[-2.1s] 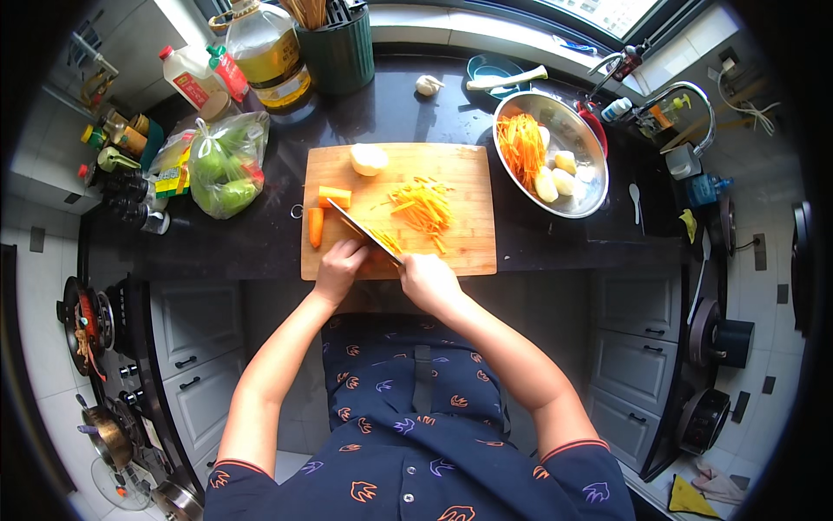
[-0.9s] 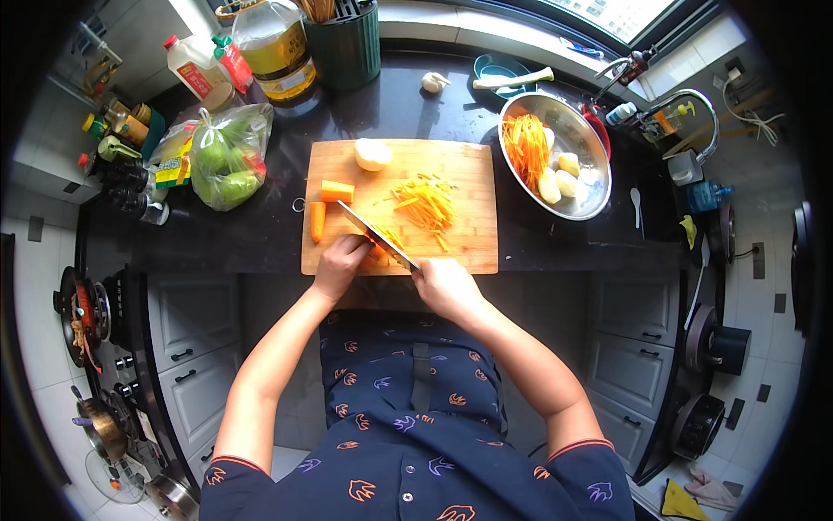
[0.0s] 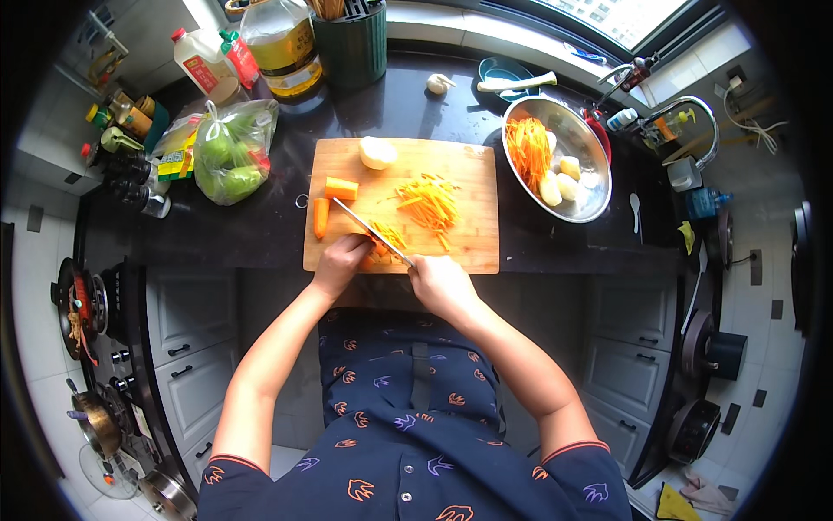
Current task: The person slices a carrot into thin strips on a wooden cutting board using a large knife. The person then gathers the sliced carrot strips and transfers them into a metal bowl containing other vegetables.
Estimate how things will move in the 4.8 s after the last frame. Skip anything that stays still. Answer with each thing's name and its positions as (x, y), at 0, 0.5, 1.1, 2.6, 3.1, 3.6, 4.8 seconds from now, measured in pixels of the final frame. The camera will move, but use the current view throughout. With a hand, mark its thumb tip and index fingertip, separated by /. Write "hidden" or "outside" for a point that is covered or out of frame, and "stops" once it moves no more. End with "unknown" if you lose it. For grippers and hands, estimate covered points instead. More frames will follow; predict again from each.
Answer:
large kitchen knife: (374, 232) (372, 234) (388, 233) (388, 221) (382, 235) (381, 233) (374, 235)

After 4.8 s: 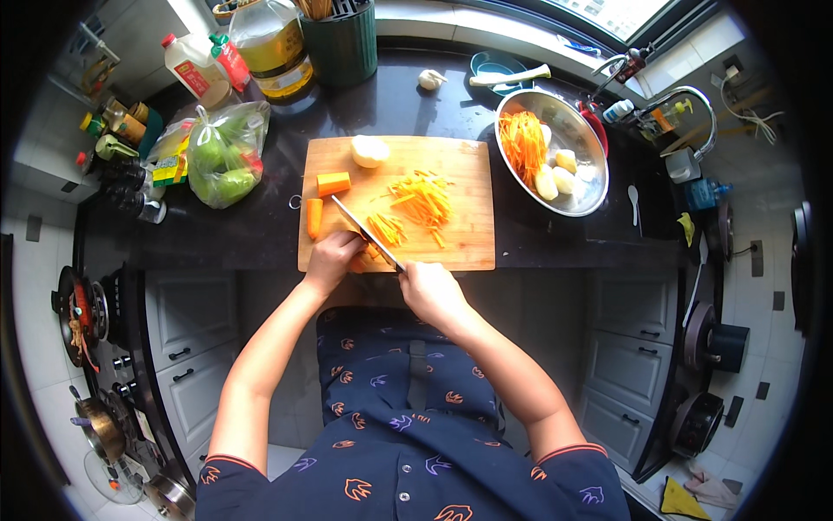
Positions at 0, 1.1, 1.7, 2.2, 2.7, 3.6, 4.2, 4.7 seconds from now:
stack of carrot slices: (367, 253) (359, 257) (357, 258) (356, 258) stops
left hand: (358, 249)/(363, 243) (354, 252)/(361, 245) (354, 250)/(358, 246) (353, 251)/(359, 245) (352, 252)/(359, 246) (348, 253)/(357, 247) (349, 254)/(359, 246) (343, 260)/(348, 248)

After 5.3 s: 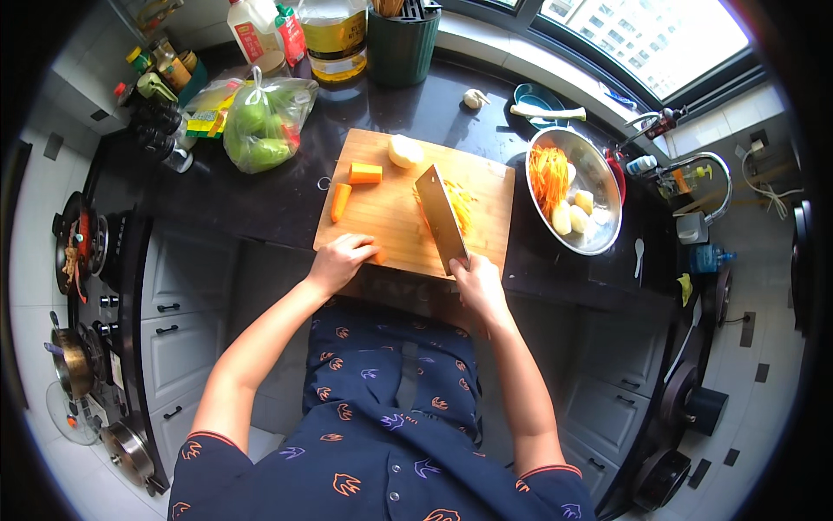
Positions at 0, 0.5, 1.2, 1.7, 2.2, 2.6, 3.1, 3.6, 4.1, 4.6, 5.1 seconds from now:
large kitchen knife: (441, 216) (410, 233) (397, 233) stops
stack of carrot slices: (371, 253) (386, 243) (385, 242) (384, 242) (391, 245) (387, 242) stops
left hand: (367, 256)/(376, 248) (381, 246)/(392, 240) (380, 243)/(389, 237) stops
right hand: (452, 260)/(455, 268) (432, 277)/(436, 279) (425, 281)/(427, 285) (421, 272)/(423, 278) (425, 278)/(428, 283) (420, 269)/(424, 275) stops

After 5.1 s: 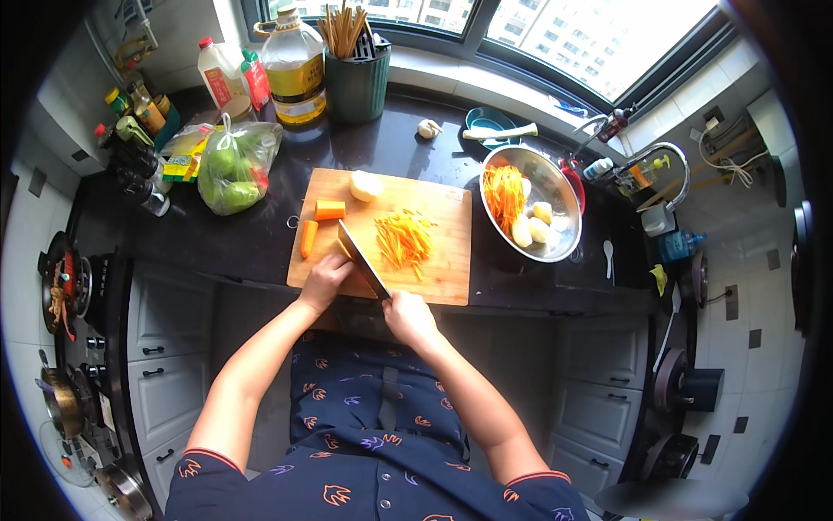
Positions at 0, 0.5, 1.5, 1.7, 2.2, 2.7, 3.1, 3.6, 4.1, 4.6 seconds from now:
large kitchen knife: (363, 259) (366, 266) (362, 259) (361, 260) (357, 257) (362, 255) (354, 253) (359, 260) (379, 241) (396, 254)
left hand: (346, 272)/(351, 268) (348, 274)/(352, 270) (350, 275)/(351, 271) (346, 277)/(351, 271) (346, 276)/(349, 271) (343, 275)/(348, 269) (342, 274)/(349, 268) (342, 277)/(349, 271) (338, 277)/(348, 268) (341, 257)/(345, 249)
right hand: (385, 299)/(390, 303) (390, 306)/(396, 312) (386, 300)/(391, 304) (382, 301)/(387, 304) (381, 296)/(385, 301) (380, 295)/(387, 299) (377, 292)/(384, 297) (379, 298)/(387, 301) (394, 285)/(397, 287) (414, 294)/(418, 294)

